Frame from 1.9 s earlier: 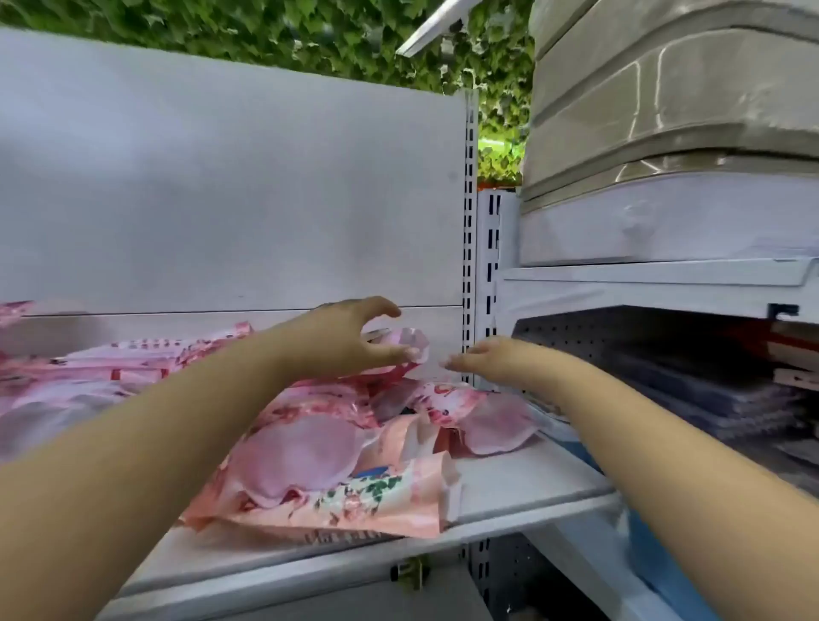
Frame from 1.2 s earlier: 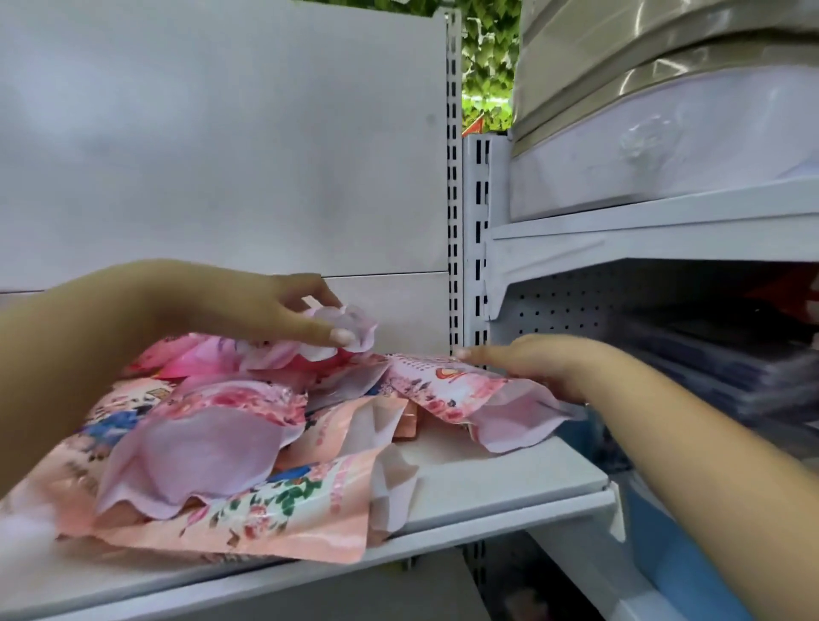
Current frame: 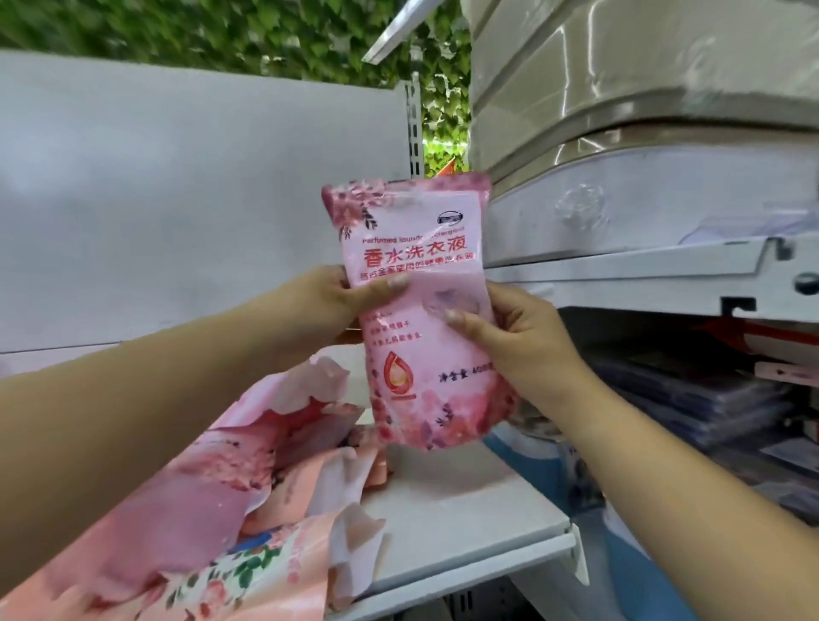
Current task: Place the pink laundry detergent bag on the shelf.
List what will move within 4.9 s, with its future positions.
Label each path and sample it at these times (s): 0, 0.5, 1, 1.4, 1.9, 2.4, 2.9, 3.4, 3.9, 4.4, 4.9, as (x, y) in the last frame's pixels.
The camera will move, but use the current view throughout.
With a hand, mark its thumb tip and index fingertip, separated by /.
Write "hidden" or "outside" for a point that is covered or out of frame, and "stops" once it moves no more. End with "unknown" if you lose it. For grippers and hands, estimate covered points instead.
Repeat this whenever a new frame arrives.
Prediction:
pink floral detergent pouch: (422, 314) (396, 279) (368, 335) (367, 332) (326, 336) stops
magenta detergent pouch with baby picture: (288, 394) (288, 394) (288, 394) (288, 394) (275, 399) (296, 411) (324, 418) (339, 297) (415, 328) (450, 349) (426, 339)
left hand: (412, 282)/(415, 299) (391, 275)/(392, 263) (355, 330)/(354, 326) (306, 335)/(267, 352) (264, 372)/(248, 384) (282, 382)/(222, 396) (308, 404)/(264, 330) (298, 244)/(265, 224) (405, 266)/(396, 250) (449, 282)/(438, 285) (417, 274)/(408, 278)
right hand: (439, 313)/(435, 290) (399, 288)/(404, 281) (370, 341)/(380, 345) (364, 345)/(374, 343) (277, 361)/(298, 383) (327, 390)/(323, 389) (381, 427)/(369, 382) (385, 377)/(403, 317) (422, 359)/(421, 320) (459, 377)/(464, 351) (435, 365)/(439, 344)

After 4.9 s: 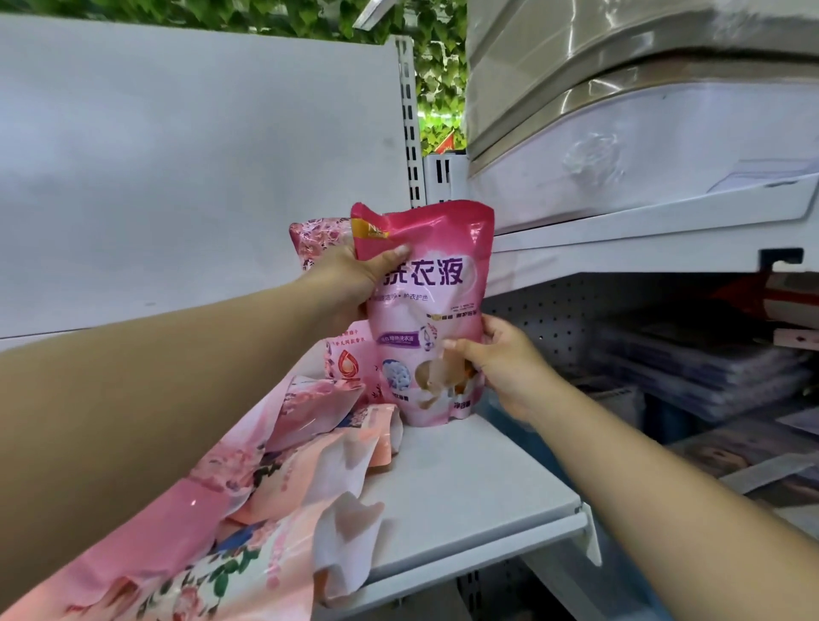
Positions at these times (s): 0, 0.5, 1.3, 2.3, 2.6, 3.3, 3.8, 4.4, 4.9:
magenta detergent pouch with baby picture: (425, 314) (373, 321) (395, 318) (397, 309) stops
small peach detergent pouch: (379, 429) (379, 429) hidden hidden hidden (326, 504) (349, 513) (377, 525) (396, 534)
pink floral detergent pouch: (179, 506) (179, 506) (150, 512) (151, 500) (152, 495) (109, 492) (84, 494) (77, 508) (111, 503)
small peach detergent pouch: (224, 576) (224, 576) (224, 576) (210, 585) (209, 587) (177, 606) outside (212, 594) (224, 602)
small peach detergent pouch: (307, 474) (307, 474) (306, 469) (226, 525) (199, 544) (212, 542) hidden hidden hidden
left hand: (413, 244)/(404, 249) (361, 259)/(353, 268) (337, 418)/(341, 399) unknown
right hand: (435, 341)/(439, 318) (389, 351)/(380, 340) (401, 350)/(415, 355) (257, 620)/(256, 428) outside/(247, 436) outside/(268, 449) outside/(209, 507) outside/(350, 524) (383, 550)/(396, 463)

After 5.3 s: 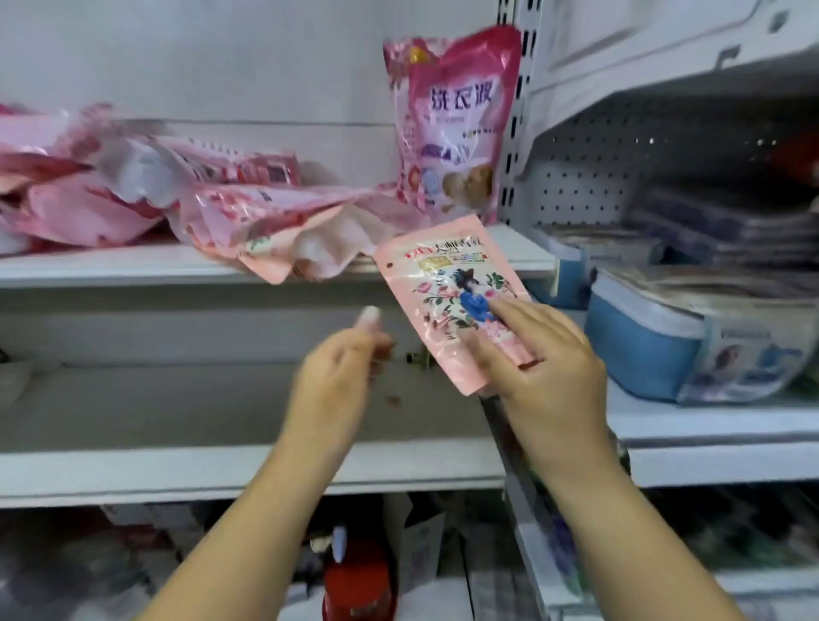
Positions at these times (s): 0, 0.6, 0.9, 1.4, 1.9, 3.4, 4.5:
small peach detergent pouch: (458, 301) (498, 284) (467, 128) (474, 156) (484, 156) (482, 147) (482, 147)
pink floral detergent pouch: (269, 215) (269, 215) (269, 215) (269, 215) (269, 215) (314, 216) (295, 212)
small peach detergent pouch: (301, 250) (301, 250) (301, 250) (318, 265) (320, 265) (287, 275) (299, 303)
left hand: (372, 297)/(400, 338) (510, 272)/(506, 280) (460, 132)/(446, 120) (415, 222)/(399, 211) (396, 215)/(388, 206) (278, 177)/(278, 171) (301, 284)/(283, 278)
right hand: (456, 329)/(484, 294) (546, 283)/(521, 274) (505, 121)/(503, 109) (493, 142)/(486, 142) (476, 187)/(490, 163) (389, 172)/(405, 222) (327, 180)/(354, 179)

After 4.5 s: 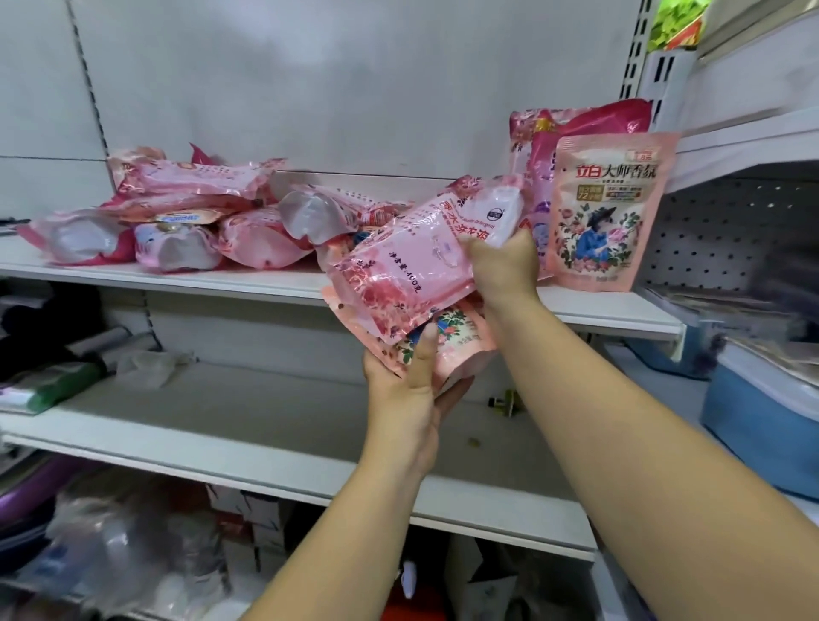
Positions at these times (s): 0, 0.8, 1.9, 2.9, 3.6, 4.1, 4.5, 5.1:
pink floral detergent pouch: (422, 256) (580, 229) (612, 190) (612, 190) (608, 189) (636, 94) stops
small peach detergent pouch: (422, 335) (382, 190) (394, 227) (402, 233) (413, 238) (391, 238) (405, 229) (526, 234)
small peach detergent pouch: hidden hidden (476, 277) (447, 278) (428, 282) stops
left hand: (436, 321)/(411, 313) (381, 208)/(368, 192) (482, 220)/(465, 207) (478, 283)/(465, 262) (416, 226)/(413, 222) (386, 250)/(378, 234) (405, 304)/(382, 246) (523, 280)/(516, 299)
right hand: (458, 232)/(480, 232) (590, 182)/(604, 164) (589, 251)/(596, 215) (602, 259)/(611, 251) (620, 263)/(649, 257) (432, 278)/(439, 253) (407, 229)/(404, 271) (546, 253)/(533, 266)

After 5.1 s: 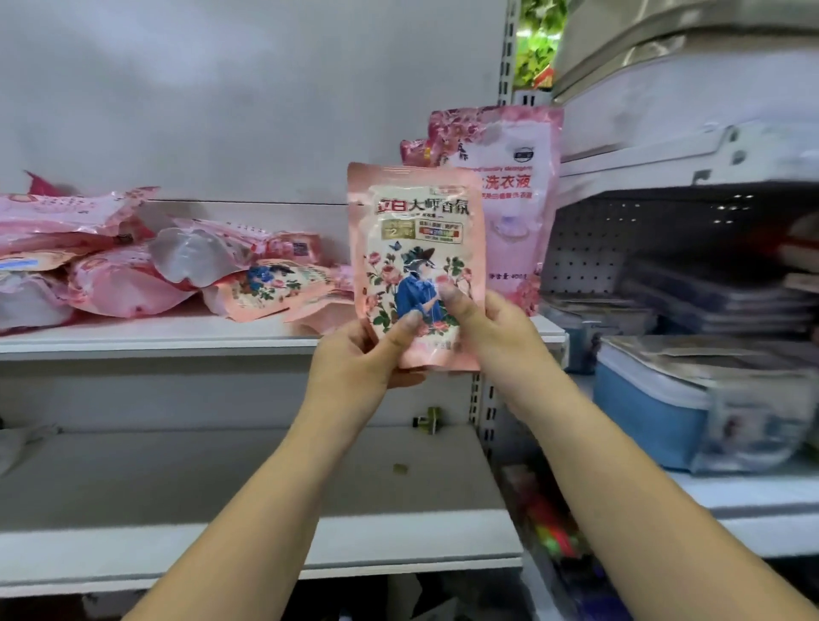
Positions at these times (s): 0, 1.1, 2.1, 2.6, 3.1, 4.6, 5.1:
small peach detergent pouch: (417, 266) (513, 257) (498, 243) stops
small peach detergent pouch: (322, 314) (322, 314) (322, 314) (322, 314) (352, 309) (286, 407) (218, 244)
left hand: (420, 311)/(417, 329) (501, 323)/(501, 317) (517, 319)/(473, 258) (495, 299)/(445, 225) (406, 310)/(371, 274) (241, 507)/(240, 400) (215, 268)/(221, 253)
right hand: (439, 282)/(430, 295) (545, 276)/(528, 283) (512, 282)/(515, 278) (505, 290)/(513, 275) (498, 283)/(490, 281) (289, 393)/(286, 386) (324, 218)/(336, 225)

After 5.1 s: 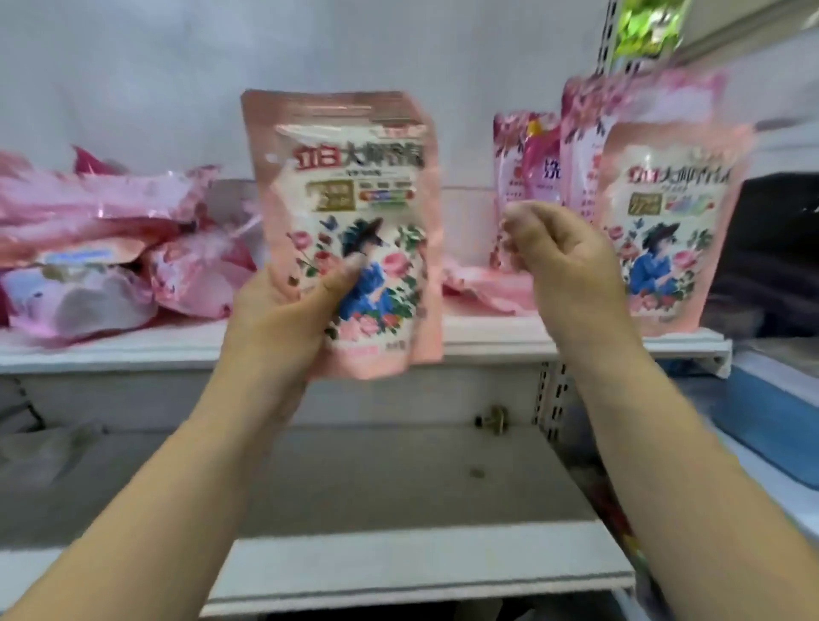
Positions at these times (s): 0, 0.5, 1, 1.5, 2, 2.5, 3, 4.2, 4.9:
small peach detergent pouch: (348, 233) (345, 228) (351, 231) (349, 229) (333, 229) (337, 186) (387, 96) (360, 117) (385, 133)
pink floral detergent pouch: (489, 288) (467, 283) (496, 332) (491, 325) (475, 204) (490, 167) (477, 171) (442, 189) (450, 178)
left hand: (368, 264)/(363, 244) (355, 227)/(351, 228) (358, 233)/(350, 225) (357, 229)/(347, 223) (342, 226)/(340, 229) (348, 187)/(342, 199) (392, 102)/(389, 117) (363, 105)/(356, 118) (388, 124)/(382, 141)
right hand: (497, 202)/(487, 211) (448, 288)/(460, 291) (448, 282)/(494, 275) (482, 236)/(479, 254) (485, 191)/(482, 202) (493, 195)/(502, 163) (474, 199)/(475, 187) (446, 215)/(464, 235) (433, 255)/(455, 269)

